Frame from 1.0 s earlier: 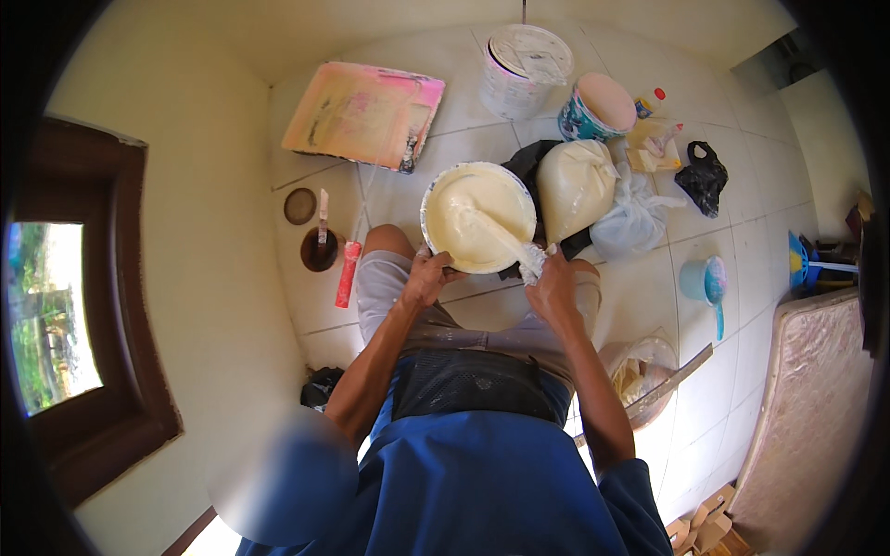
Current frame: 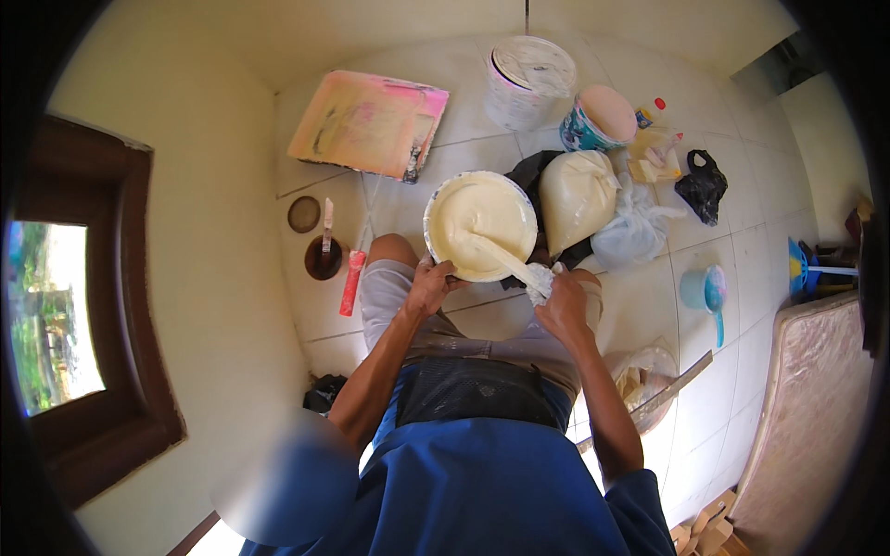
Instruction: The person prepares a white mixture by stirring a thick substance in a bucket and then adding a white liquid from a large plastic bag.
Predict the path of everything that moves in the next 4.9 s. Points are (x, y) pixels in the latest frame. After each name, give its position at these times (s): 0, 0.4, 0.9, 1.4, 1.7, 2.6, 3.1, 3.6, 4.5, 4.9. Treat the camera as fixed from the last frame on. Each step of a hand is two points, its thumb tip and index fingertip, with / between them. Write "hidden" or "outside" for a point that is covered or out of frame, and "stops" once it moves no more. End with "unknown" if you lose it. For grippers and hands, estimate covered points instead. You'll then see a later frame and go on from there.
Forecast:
stirring stick with plastic-wrapped handle: (515, 265) (523, 275) (529, 280) (530, 272) (537, 278) (539, 245) (526, 250) (526, 260) (520, 258) (526, 264)
right hand: (543, 293)/(547, 277) (551, 306)/(554, 289) (554, 308)/(559, 292) (563, 301)/(566, 292) (568, 306)/(572, 290) (562, 281)/(567, 264) (557, 275)/(559, 260) (556, 278)/(556, 261) (553, 282)/(553, 266) (562, 286)/(561, 270)

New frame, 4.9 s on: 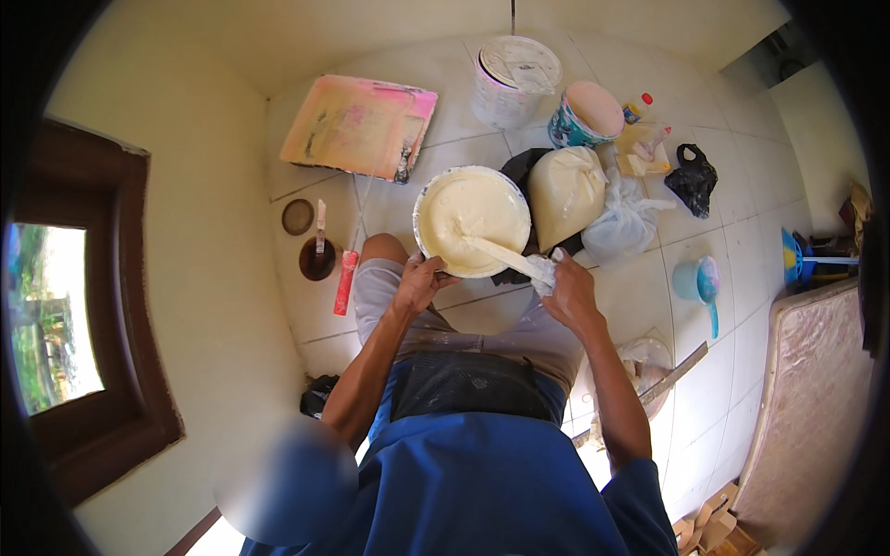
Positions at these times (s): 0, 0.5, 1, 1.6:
stirring stick with plastic-wrapped handle: (512, 259) (528, 250) (520, 235) (512, 248)

